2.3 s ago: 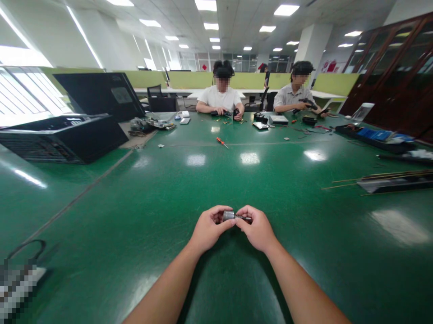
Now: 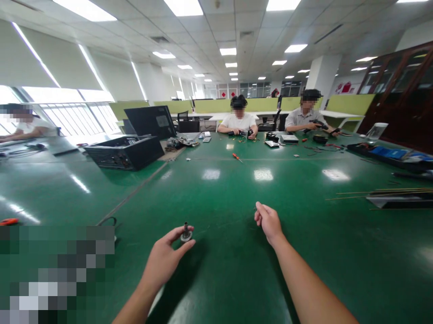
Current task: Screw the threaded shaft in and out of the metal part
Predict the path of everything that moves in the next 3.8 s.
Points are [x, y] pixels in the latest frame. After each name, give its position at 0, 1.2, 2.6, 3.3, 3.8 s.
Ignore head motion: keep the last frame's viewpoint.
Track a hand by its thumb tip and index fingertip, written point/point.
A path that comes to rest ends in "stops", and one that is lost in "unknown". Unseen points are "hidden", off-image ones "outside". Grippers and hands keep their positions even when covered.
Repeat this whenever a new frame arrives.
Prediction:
metal cylinder with threaded shaft: [186, 235] [119, 294] [168, 253] [235, 217] [236, 216]
left hand: [196, 239]/[193, 228] [195, 256]/[195, 246] [179, 255]/[172, 232] [240, 225]/[240, 213] [240, 224]/[240, 214]
right hand: [257, 203]/[256, 217] [235, 254]/[226, 254] [241, 232]/[236, 226] [244, 218]/[242, 217] [244, 224]/[242, 219]

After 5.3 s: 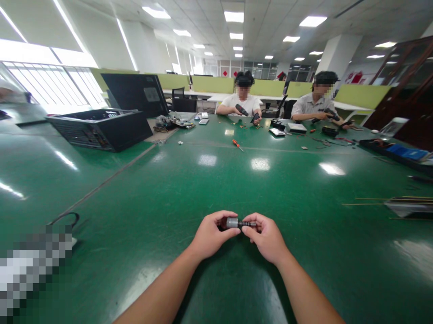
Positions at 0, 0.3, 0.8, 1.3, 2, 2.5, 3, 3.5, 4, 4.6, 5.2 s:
metal cylinder with threaded shaft: [233, 223] [233, 223] [232, 221] [232, 221] [234, 222] [233, 222] [234, 222] [234, 223] [234, 224] [220, 216] [82, 300]
left hand: [239, 232]/[238, 218] [239, 231]/[238, 218] [239, 230]/[237, 217] [238, 229]/[237, 216] [240, 230]/[239, 218] [240, 229]/[239, 218] [242, 231]/[240, 219] [242, 231]/[240, 220] [241, 233]/[240, 220] [227, 224]/[227, 212] [94, 313]/[90, 280]
right hand: [243, 229]/[243, 226] [243, 228]/[243, 225] [244, 226]/[243, 224] [244, 223]/[243, 223] [243, 224]/[242, 223] [243, 228]/[242, 223] [242, 228]/[241, 224] [244, 230]/[241, 225] [243, 229]/[240, 225] [253, 219]/[251, 220] [254, 220]/[253, 236]

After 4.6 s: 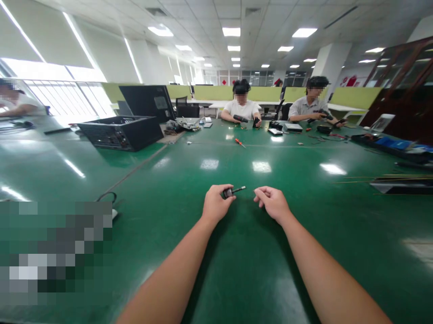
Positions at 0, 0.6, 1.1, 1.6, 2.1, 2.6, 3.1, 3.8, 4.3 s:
metal cylinder with threaded shaft: [228, 193] [130, 246] [126, 257] [126, 257] [126, 257] [127, 252] [231, 198] [240, 201] [241, 202]
left hand: [234, 198]/[233, 188] [141, 251]/[133, 233] [232, 245]/[235, 234] [116, 231]/[110, 220] [123, 236]/[121, 230] [139, 255]/[133, 240] [236, 209]/[233, 199] [245, 208]/[246, 197] [244, 208]/[245, 198]
right hand: [255, 191]/[254, 194] [255, 189]/[255, 205] [224, 236]/[224, 243] [225, 236]/[220, 232] [226, 244]/[220, 236] [227, 244]/[220, 236] [250, 193]/[250, 177] [248, 206]/[245, 201] [247, 205]/[245, 203]

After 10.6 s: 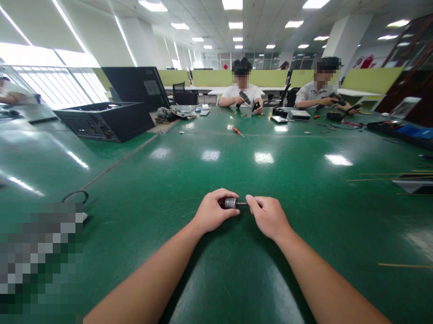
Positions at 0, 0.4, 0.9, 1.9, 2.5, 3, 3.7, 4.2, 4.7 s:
metal cylinder with threaded shaft: [231, 203] [226, 193] [127, 240] hidden [61, 289] [129, 248] [201, 205] [238, 203] [239, 205]
small metal nut: hidden [261, 192] [235, 202] [117, 251] [27, 274] hidden hidden hidden hidden
left hand: [239, 213]/[239, 201] [237, 198]/[233, 190] [141, 242]/[138, 229] [126, 260]/[122, 249] [30, 285]/[30, 272] unknown
right hand: [247, 197]/[255, 216] [265, 184]/[268, 204] [254, 191]/[258, 207] [222, 249]/[213, 252] [221, 256]/[214, 247] [225, 248]/[217, 239] [265, 193]/[259, 182] [247, 215]/[244, 203] [246, 209]/[244, 207]

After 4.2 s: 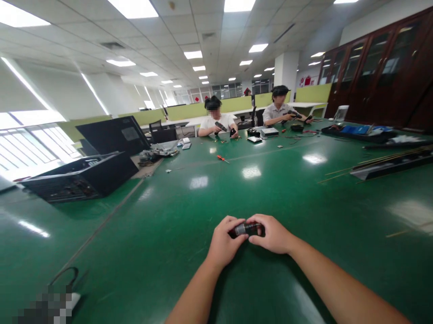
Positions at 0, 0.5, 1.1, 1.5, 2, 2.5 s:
right hand: [251, 239]/[246, 228] [249, 233]/[247, 231] [251, 229]/[248, 228] stops

